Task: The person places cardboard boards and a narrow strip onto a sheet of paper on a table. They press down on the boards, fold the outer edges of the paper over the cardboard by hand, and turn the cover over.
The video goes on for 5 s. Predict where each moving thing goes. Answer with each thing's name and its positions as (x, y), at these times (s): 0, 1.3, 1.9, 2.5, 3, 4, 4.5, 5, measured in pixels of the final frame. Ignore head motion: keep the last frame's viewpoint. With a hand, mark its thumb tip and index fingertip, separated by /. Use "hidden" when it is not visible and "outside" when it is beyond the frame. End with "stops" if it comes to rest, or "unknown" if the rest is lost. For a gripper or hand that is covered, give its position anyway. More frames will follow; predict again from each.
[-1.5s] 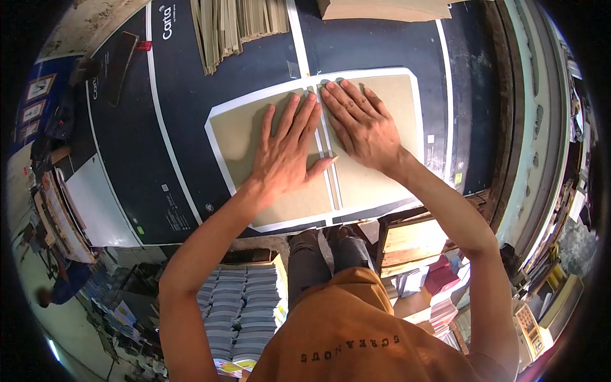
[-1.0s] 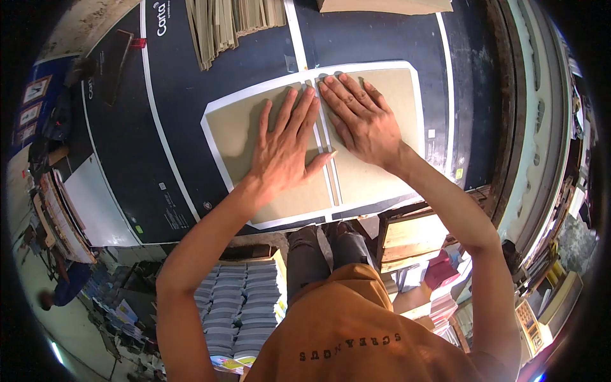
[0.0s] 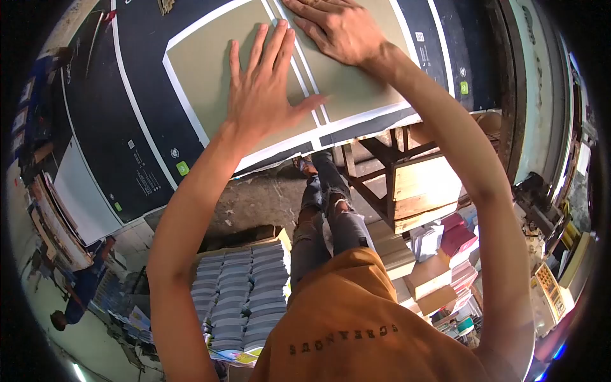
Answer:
left hand: (326, 99)/(287, 31) (289, 91)/(256, 55) (286, 6)/outside (196, 43)/(194, 26) (289, 21)/outside (267, 21)/outside (266, 19)/outside (288, 23)/outside
right hand: (303, 22)/outside (323, 52)/(322, 15) outside outside outside (283, 11)/outside (298, 5)/outside (302, 10)/outside

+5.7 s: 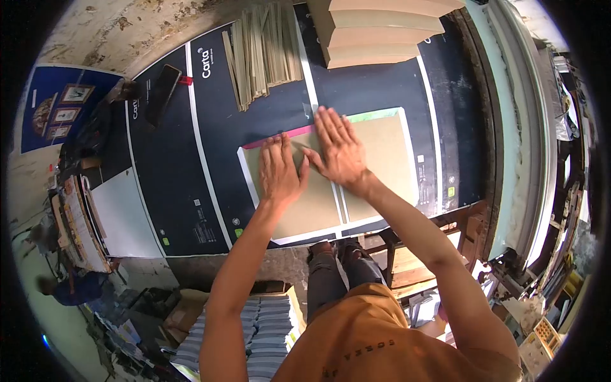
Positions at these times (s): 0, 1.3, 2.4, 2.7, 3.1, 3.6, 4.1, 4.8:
left hand: (305, 160)/(281, 135) (316, 147)/(317, 123) (299, 186)/(296, 172) (328, 236)/(333, 221) (324, 233)/(330, 221) (314, 236)/(318, 224) (329, 229)/(341, 220) (334, 229)/(342, 219)
right hand: (308, 149)/(321, 113) (324, 142)/(325, 119) (368, 176)/(366, 150) (365, 235)/(345, 213) (361, 231)/(345, 211) (389, 219)/(383, 199) (388, 218)/(384, 197) (362, 224)/(368, 199)

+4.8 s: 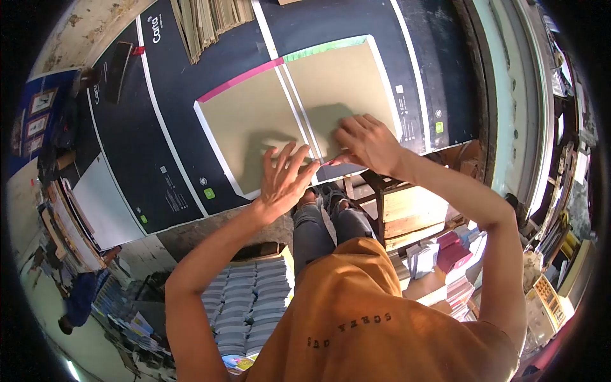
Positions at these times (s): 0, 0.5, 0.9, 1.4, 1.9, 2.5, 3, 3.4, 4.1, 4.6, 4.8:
left hand: (308, 175)/(315, 161) (315, 168)/(286, 130) (308, 157)/(287, 129) (299, 150)/(287, 128) (276, 151)/(266, 137) (361, 141)/(346, 105) (360, 128)/(344, 103) (349, 139)/(323, 105) (313, 140)/(290, 117) (292, 152)/(272, 120) (281, 154)/(269, 124)
right hand: (338, 165)/(342, 137) (335, 163)/(337, 134) (310, 137)/(318, 101) (309, 134)/(316, 98) (312, 131)/(320, 95) (346, 147)/(355, 108) (344, 127)/(355, 88) (348, 113)/(353, 85) (318, 133)/(333, 96) (337, 129)/(349, 84) (341, 125)/(348, 84)

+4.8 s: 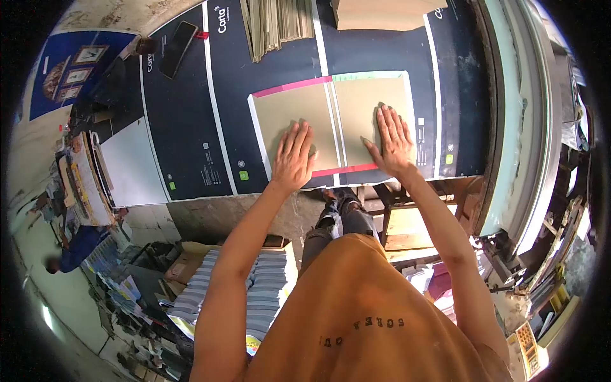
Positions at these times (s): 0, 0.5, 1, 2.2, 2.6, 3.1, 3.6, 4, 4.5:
cardboard book cover with paper wrap: (334, 124) (335, 125) (335, 124) (337, 142) (285, 159) (285, 160) (285, 156) stops
left hand: (314, 155)/(310, 128) (356, 140)/(348, 122) (293, 194)/(265, 187) (290, 187)/(281, 178) (242, 162)/(211, 165) unknown
right hand: (368, 142)/(381, 110) (370, 120)/(377, 102) (354, 119)/(366, 80) (376, 98)/(399, 99) (323, 133)/(329, 99) (267, 113)/(277, 77) (284, 83)/(279, 71) (284, 82)/(280, 73) (271, 92)/(275, 69)

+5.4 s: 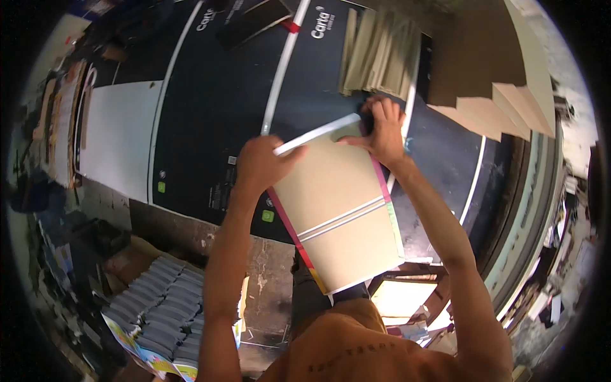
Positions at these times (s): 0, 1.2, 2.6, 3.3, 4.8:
cardboard book cover with paper wrap: (342, 214) (342, 218) (332, 222) (340, 218) (458, 263)
left hand: (300, 152)/(284, 149) (337, 169)/(314, 134) (302, 178)/(289, 160) (305, 125)/(296, 98) (459, 284)/(457, 273)
right hand: (342, 144)/(363, 108) (339, 147)/(345, 120) (312, 163)/(310, 137) (341, 154)/(353, 121) (496, 247)/(471, 222)

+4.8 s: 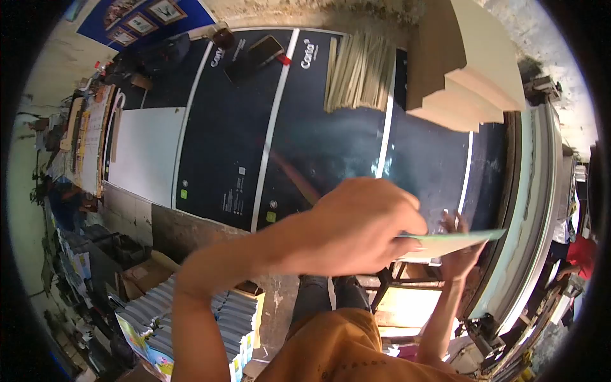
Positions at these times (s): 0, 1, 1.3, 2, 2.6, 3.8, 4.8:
cardboard book cover with paper wrap: (434, 244) (320, 218) (320, 216) (332, 214) (333, 214) (330, 220) (337, 217)
left hand: (409, 242)/(408, 234) (290, 194)/(260, 185) (291, 195)/(262, 183) (266, 183)/(262, 185) (263, 183)/(261, 184) (267, 185)/(277, 180) (290, 178)/(280, 178)
right hand: (487, 235)/(458, 212) (324, 161)/(344, 132) (323, 160)/(343, 132) (338, 155)/(343, 137) (339, 151)/(344, 136) (327, 153)/(340, 128) (327, 156)/(341, 130)

